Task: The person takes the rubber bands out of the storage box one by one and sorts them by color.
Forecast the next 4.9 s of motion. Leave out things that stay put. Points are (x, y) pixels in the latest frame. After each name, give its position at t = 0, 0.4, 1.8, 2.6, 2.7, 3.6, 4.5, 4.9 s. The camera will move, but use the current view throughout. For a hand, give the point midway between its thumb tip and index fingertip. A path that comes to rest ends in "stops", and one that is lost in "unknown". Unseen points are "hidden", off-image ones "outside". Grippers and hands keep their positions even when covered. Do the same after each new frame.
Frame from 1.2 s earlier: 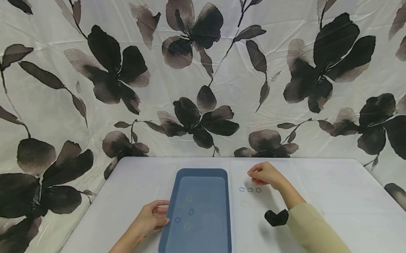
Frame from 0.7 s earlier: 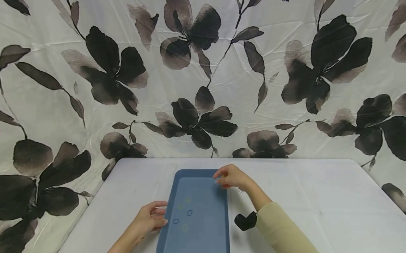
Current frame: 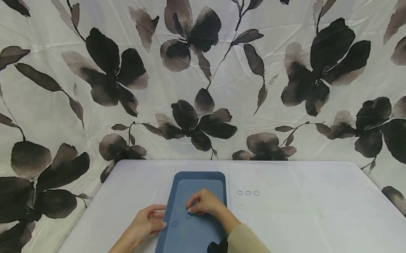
blue rubber band: (188, 216) (188, 217) (191, 204) (205, 191) (207, 190) (229, 184) (246, 183) (255, 185)
right hand: (183, 208) (182, 212) (186, 201) (199, 188) (201, 186) (223, 179) (239, 178) (247, 180)

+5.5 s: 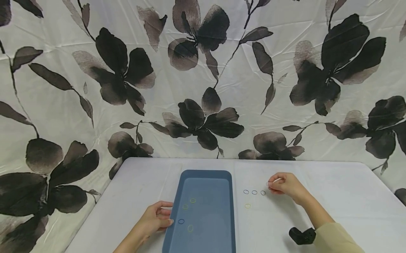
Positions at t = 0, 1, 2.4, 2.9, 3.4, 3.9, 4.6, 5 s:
right hand: (261, 183) (263, 190) (242, 176) (217, 182) (200, 191) (192, 197) (187, 200) (187, 202)

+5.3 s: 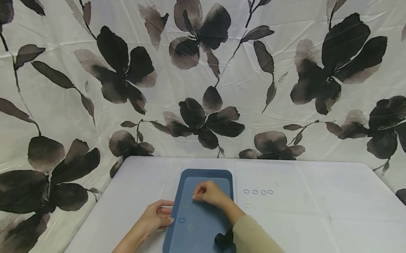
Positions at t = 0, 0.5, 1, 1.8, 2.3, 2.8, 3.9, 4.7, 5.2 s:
yellow rubber band: (193, 199) (198, 197) (208, 193) (231, 186) (246, 190) (257, 199) (257, 204) stops
right hand: (189, 196) (192, 194) (203, 190) (224, 183) (239, 186) (250, 195) (249, 202) (244, 185) (222, 184)

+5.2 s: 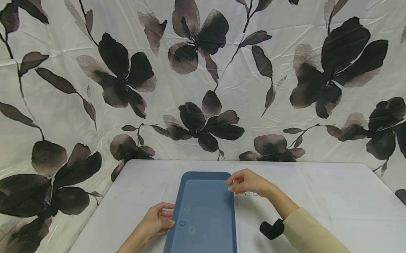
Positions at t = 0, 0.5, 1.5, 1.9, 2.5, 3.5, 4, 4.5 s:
yellow rubber band: (192, 230) (192, 230) (192, 230) (192, 230) (190, 229) (209, 206) (223, 200) (235, 193)
right hand: (223, 186) (205, 192) (185, 224) (184, 226) (187, 228) (203, 203) (218, 197) (230, 191)

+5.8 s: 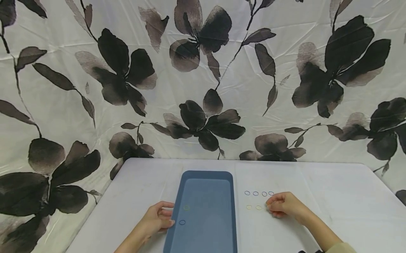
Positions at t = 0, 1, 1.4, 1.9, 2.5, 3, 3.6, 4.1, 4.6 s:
right hand: (260, 204) (258, 205) (251, 192) (230, 185) (204, 192) (186, 207) (178, 219) (179, 222) (183, 218)

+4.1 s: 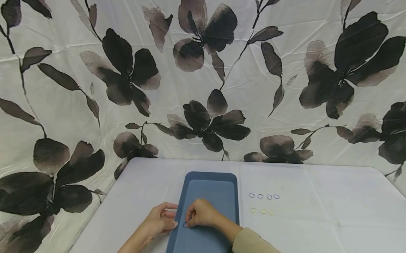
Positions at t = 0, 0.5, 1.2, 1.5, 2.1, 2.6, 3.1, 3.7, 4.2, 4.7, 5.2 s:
blue rubber band: (186, 225) (191, 222) (198, 214) (202, 210) (214, 203) (226, 197) (235, 192) (247, 190) (258, 190) (271, 190) (282, 195)
right hand: (182, 223) (186, 219) (192, 211) (196, 207) (208, 200) (220, 194) (228, 189) (239, 186) (250, 187) (262, 187) (275, 191)

